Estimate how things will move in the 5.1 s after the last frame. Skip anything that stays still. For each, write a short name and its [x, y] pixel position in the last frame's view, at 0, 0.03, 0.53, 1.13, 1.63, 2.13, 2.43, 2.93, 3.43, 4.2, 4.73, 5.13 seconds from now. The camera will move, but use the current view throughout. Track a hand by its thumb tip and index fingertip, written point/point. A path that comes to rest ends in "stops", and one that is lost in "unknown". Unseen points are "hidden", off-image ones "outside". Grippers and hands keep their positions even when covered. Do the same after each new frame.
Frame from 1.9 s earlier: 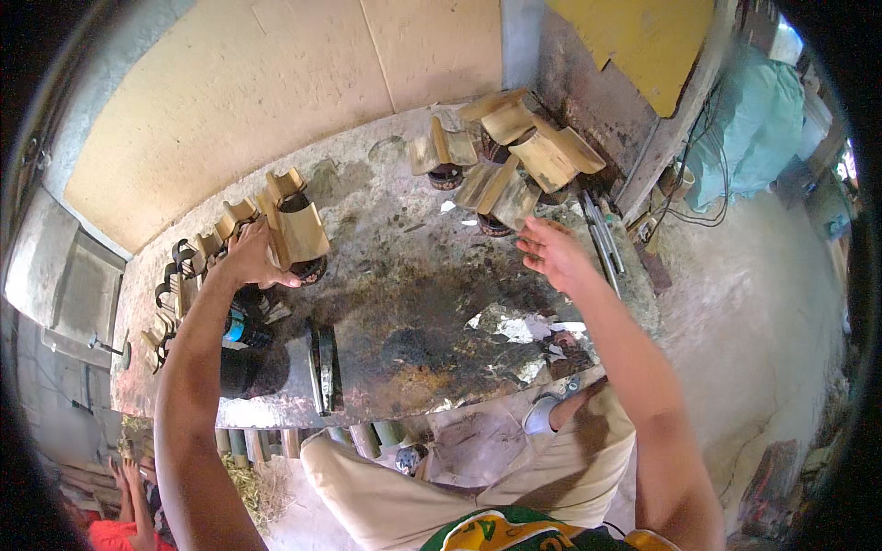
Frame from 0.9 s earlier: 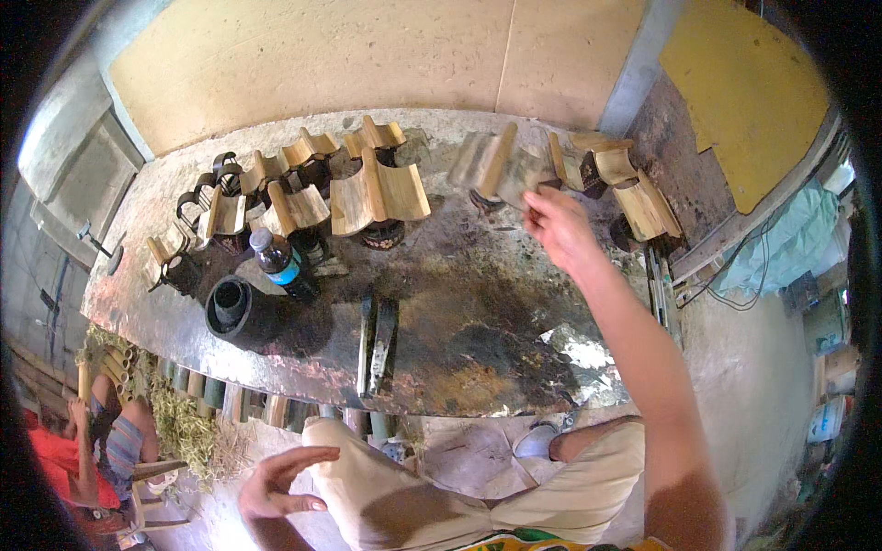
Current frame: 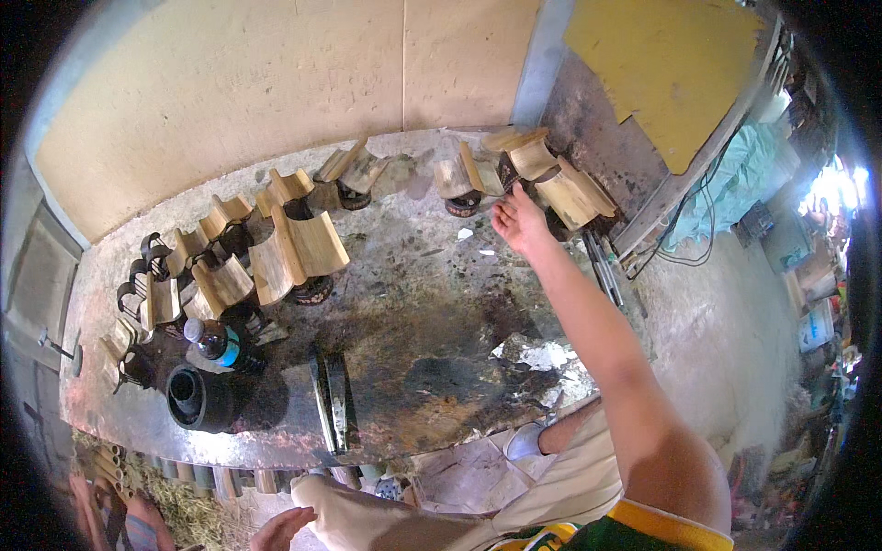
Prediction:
small bamboo house ornament with pale roof: [466, 179] [466, 179] [482, 211] [408, 214] [377, 209] stops
large bamboo house ornament with wide roof: [575, 197] [575, 197] [575, 197] [575, 197] [575, 197] [573, 196] [571, 239] [581, 305] [647, 333] [489, 278] [438, 266] [438, 266]
left hand: outside/[296, 511] outside/[297, 510] outside/[300, 515] outside/[305, 523] outside/[300, 516] outside/[312, 521] outside/[321, 519] outside/[331, 544] outside outside/[326, 544] outside outside
right hand: [509, 189]/[501, 197] [511, 184]/[503, 192] [529, 224]/[523, 224] [451, 211]/[447, 214] [505, 246]/[521, 238] [554, 203]/[572, 190] [590, 250]/[564, 241] [602, 292]/[562, 271] [659, 305]/[579, 310] [461, 294]/[475, 263] [513, 441]/[504, 415] [611, 531]/[610, 533]

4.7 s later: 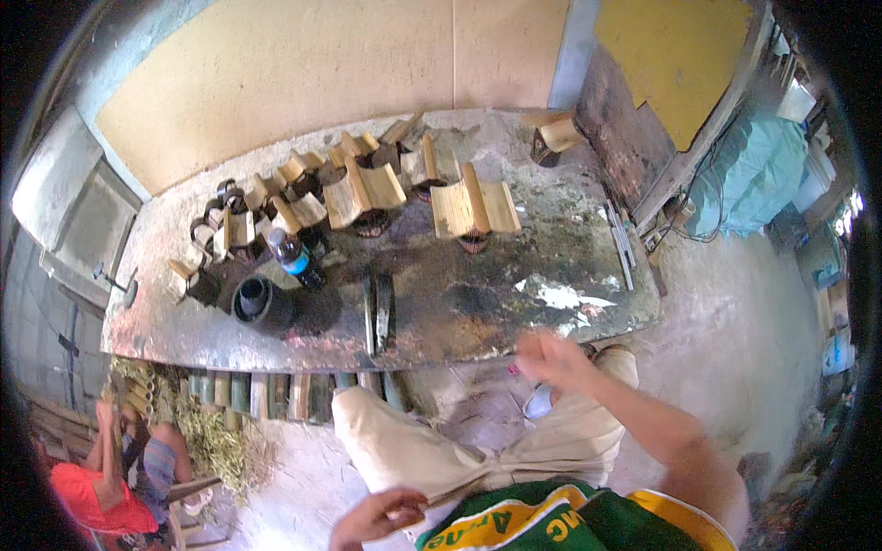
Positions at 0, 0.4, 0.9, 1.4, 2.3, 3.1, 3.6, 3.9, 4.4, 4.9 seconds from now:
left hand: [419, 525]/[422, 499] [408, 495]/[414, 477] [399, 479]/[407, 466] [418, 488]/[427, 476] [434, 515]/[436, 503] [444, 515]/[445, 507] [422, 542]/[424, 533] [426, 546]/[418, 535] [451, 466]/[449, 444] [264, 322]/[223, 322]
right hand: [526, 371]/[521, 348] [611, 499]/[609, 502] [612, 496]/[595, 507] [620, 492]/[600, 510] [620, 488]/[600, 505] [649, 517]/[637, 530] [639, 502]/[631, 513] [636, 491]/[631, 500] [593, 431]/[577, 418] [488, 459]/[470, 441]

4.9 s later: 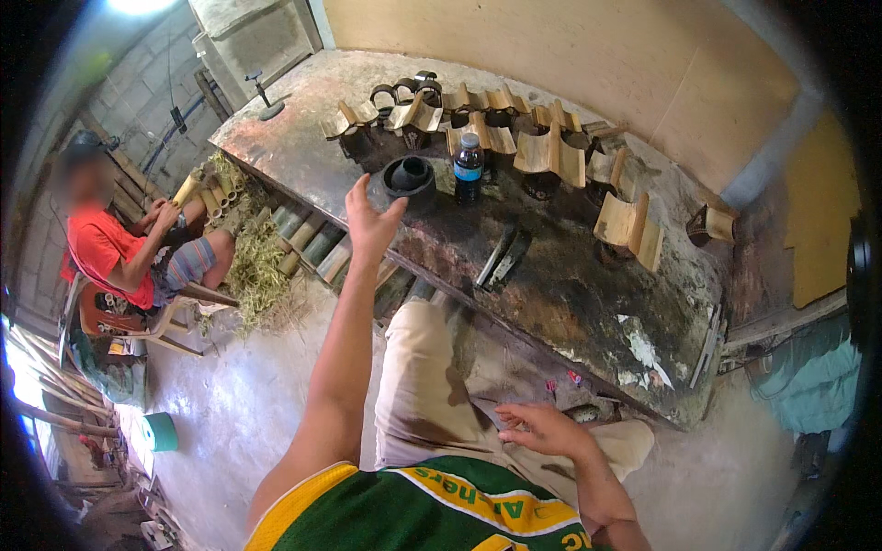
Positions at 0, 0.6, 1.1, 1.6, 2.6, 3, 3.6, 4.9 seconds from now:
black round container with inner cup: [409, 183] [472, 267] [618, 395] [689, 397] [743, 445] [739, 446] [695, 362] [652, 344]
thin paintbrush with silver handle: [495, 256] [495, 256] [495, 256] [495, 256] [495, 256] [495, 256] [495, 256] [624, 334]
left hand: [403, 199]/[364, 176] [475, 311]/[448, 217] [588, 431]/[618, 329] [606, 408]/[623, 338] [574, 412]/[589, 389] [561, 409]/[574, 389] [463, 265]/[468, 259] [631, 348]/[633, 332]
right hand: [502, 437]/[498, 412] [523, 380]/[548, 323] [590, 433]/[651, 385] [660, 425]/[726, 393] [713, 461]/[772, 451] [706, 457]/[768, 450] [662, 381]/[725, 354] [621, 376]/[684, 333]

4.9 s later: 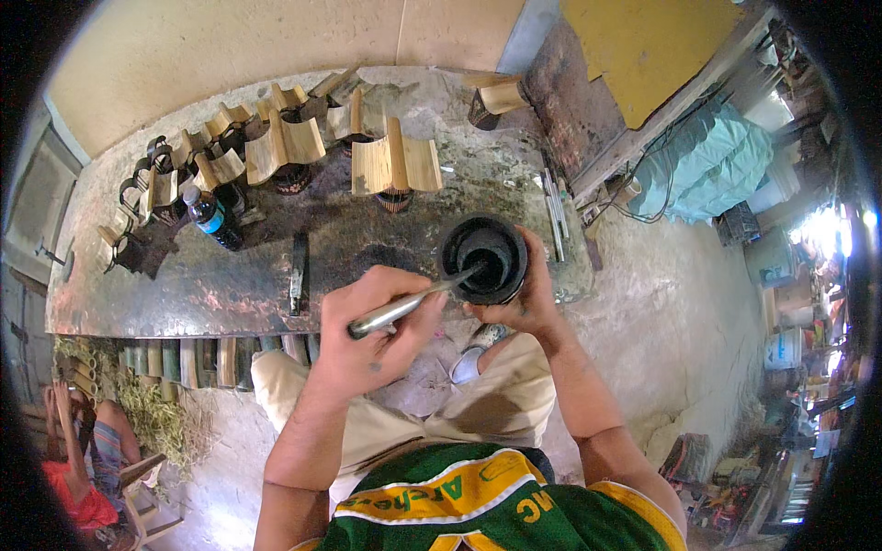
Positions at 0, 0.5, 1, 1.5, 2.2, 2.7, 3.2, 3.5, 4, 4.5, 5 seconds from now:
black round container with inner cup: [484, 259] [478, 248] [484, 228] [654, 262] [685, 287] [682, 291] [682, 292] [685, 291] [684, 282] [692, 286] [641, 271]
thin paintbrush with silver handle: [413, 299] [442, 281] [430, 259] [622, 261] [650, 263] [663, 291] [645, 268] [644, 271] [649, 272] [634, 259] [528, 240]
left hand: [434, 305]/[424, 289] [465, 287]/[465, 274] [457, 259]/[452, 247] [633, 276]/[631, 268] [645, 268]/[646, 259] [654, 302]/[658, 293] [639, 266]/[632, 263] [637, 267]/[629, 269] [638, 263]/[630, 267] [612, 248]/[610, 252] [514, 243]/[510, 237]
right hand: [470, 310]/[512, 228] [477, 298]/[504, 207] [496, 262]/[515, 193] [635, 292]/[672, 245] [667, 312]/[691, 278] [661, 315]/[688, 282] [661, 314]/[692, 286] [660, 312]/[696, 288] [659, 305]/[697, 282] [665, 303]/[707, 289] [609, 288]/[641, 265]

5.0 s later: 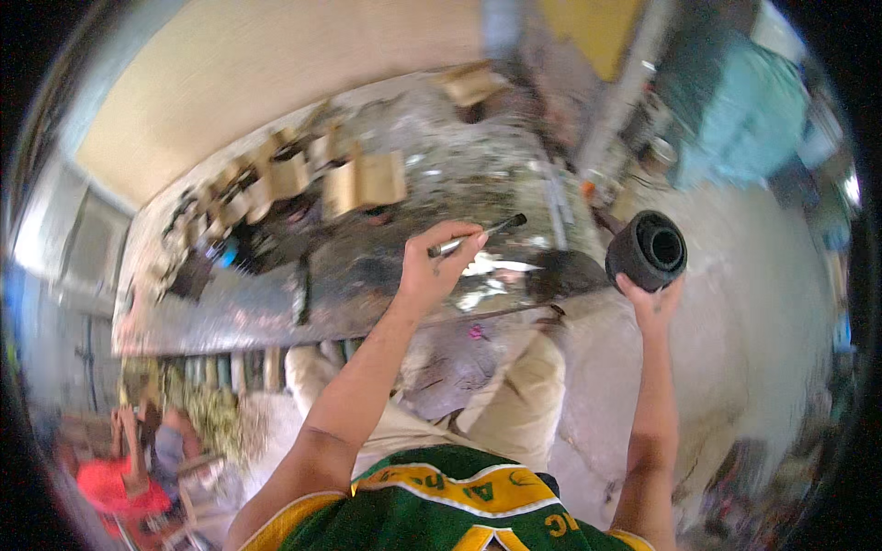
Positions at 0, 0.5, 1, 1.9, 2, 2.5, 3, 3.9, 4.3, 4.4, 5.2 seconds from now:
black round container with inner cup: [646, 252] [361, 270] [316, 259] [315, 255] [318, 254] [322, 252] [312, 254] stops
thin paintbrush with silver handle: [477, 236] [253, 293] [267, 286] stops
plastic bottle of dark liquid with blue label: [226, 256] [226, 256] [226, 256] [226, 256] [226, 256] [226, 256] [236, 247] [303, 330] [333, 340] [329, 333] [276, 359]
small grey bottle cap: [201, 240] [201, 240] [201, 240] [201, 240] [201, 240] [201, 240] [222, 232] [285, 304] [273, 309] [270, 311] [231, 329]
left hand: [478, 239]/[476, 233] [277, 330]/[272, 311] [294, 313]/[280, 301] [313, 260]/[282, 238] [312, 253]/[280, 228] [289, 275]/[264, 259] [262, 250]/[238, 254] [338, 345]/[315, 316] [378, 344]/[343, 307] [382, 341]/[343, 305] [326, 390]/[341, 336]
right hand: [617, 277]/[660, 244] [369, 309]/[388, 243] [322, 289]/[332, 240] [325, 273]/[345, 231] [332, 291]/[351, 228] [323, 287]/[346, 229] [344, 294]/[361, 236] [388, 280]/[394, 275] [327, 303]/[377, 295] [322, 304]/[372, 294] [284, 330]/[320, 289]

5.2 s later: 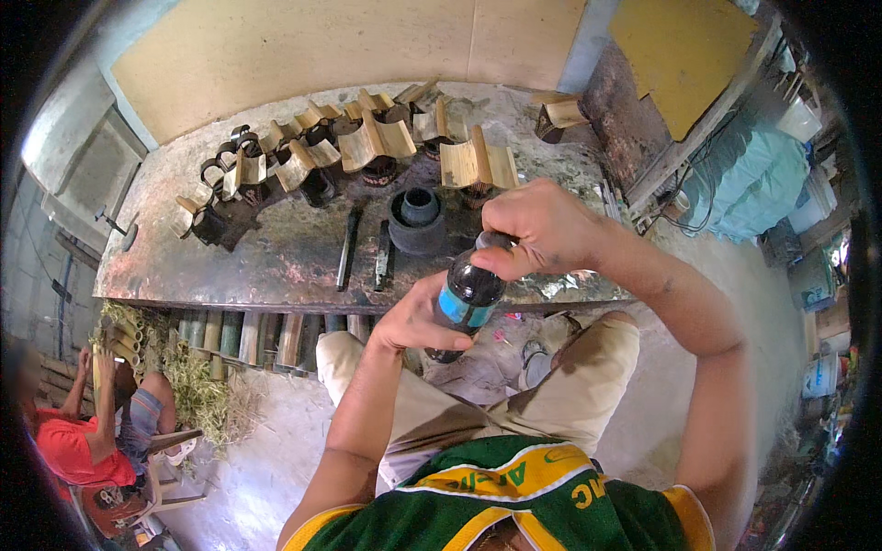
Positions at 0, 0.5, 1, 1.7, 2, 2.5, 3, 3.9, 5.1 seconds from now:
plastic bottle of dark liquid with blue label: [467, 299] [454, 255] [439, 238] [362, 219] [369, 215] stops
small grey bottle cap: [492, 244] [476, 218] [470, 196] [472, 255] [473, 259] [480, 258] stops
left hand: [469, 348]/[480, 296] [469, 300]/[456, 242] [447, 278]/[431, 236] [367, 244]/[348, 207] [367, 243]/[354, 200] [357, 236]/[353, 194] [351, 237]/[350, 192] stops
right hand: [475, 270]/[507, 240] [487, 240]/[503, 218] [487, 217]/[460, 193] [470, 264]/[465, 252] [468, 271]/[465, 258] stops

